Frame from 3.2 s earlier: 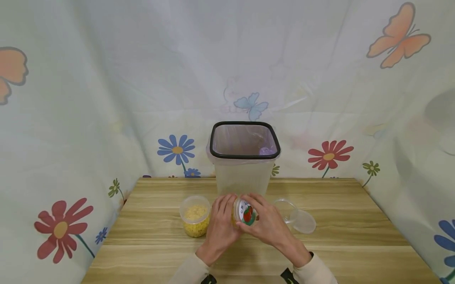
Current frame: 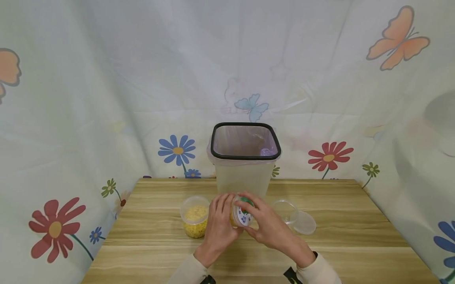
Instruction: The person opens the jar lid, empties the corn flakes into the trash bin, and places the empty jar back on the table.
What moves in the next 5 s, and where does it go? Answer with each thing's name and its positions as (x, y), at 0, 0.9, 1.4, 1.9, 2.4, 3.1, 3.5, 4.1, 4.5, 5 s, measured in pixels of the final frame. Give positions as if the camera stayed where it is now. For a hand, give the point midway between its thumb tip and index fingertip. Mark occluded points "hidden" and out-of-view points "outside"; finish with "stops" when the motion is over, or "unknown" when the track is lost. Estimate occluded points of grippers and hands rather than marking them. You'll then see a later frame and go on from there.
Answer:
right hand: (242, 214) (243, 202) (242, 205) (241, 209) (239, 205) (243, 205) (242, 209) (242, 212) (240, 208) (241, 202)

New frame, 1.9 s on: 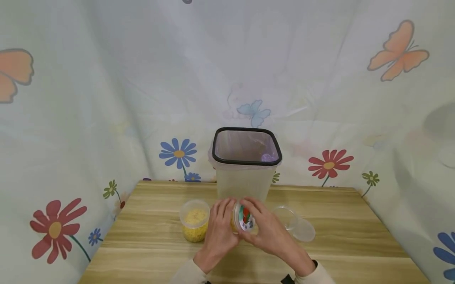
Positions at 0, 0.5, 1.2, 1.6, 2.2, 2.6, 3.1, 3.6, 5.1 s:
clear plastic jar: (233, 217) (233, 217) (234, 217) (233, 218) (232, 217) (232, 217) (232, 217) (231, 216) (219, 210)
left hand: (244, 213) (244, 210) (245, 212) (243, 214) (243, 213) (243, 213) (244, 212) (242, 211) (225, 206)

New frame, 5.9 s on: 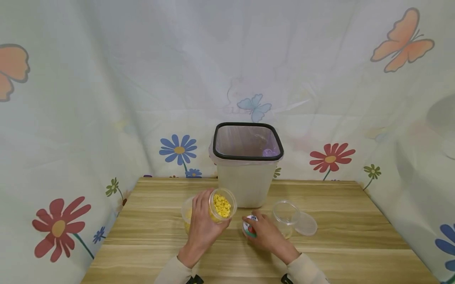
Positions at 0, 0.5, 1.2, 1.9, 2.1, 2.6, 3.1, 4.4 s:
clear plastic jar: (220, 206) (220, 207) (219, 204) (216, 199) (216, 196) (214, 179) (214, 165) (215, 140)
left hand: (226, 203) (226, 203) (225, 202) (223, 195) (222, 191) (220, 176) (220, 162) (220, 139)
right hand: (248, 225) (248, 229) (244, 220) (247, 208) (250, 200) (258, 180) (265, 161) (272, 137)

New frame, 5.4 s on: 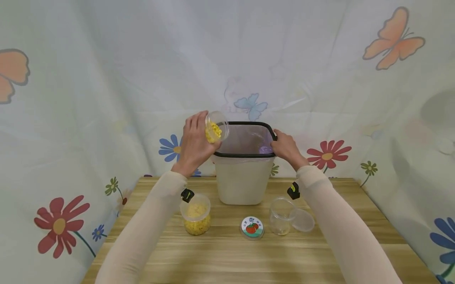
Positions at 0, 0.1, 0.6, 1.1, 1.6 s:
clear plastic jar: hidden (215, 128) (219, 124) (222, 123) (224, 122)

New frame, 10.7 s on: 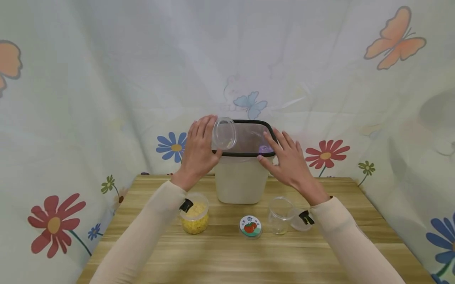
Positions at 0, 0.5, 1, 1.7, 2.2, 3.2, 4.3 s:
clear plastic jar: hidden (221, 144) (221, 160) (216, 179) (219, 183) (226, 206) (227, 214)

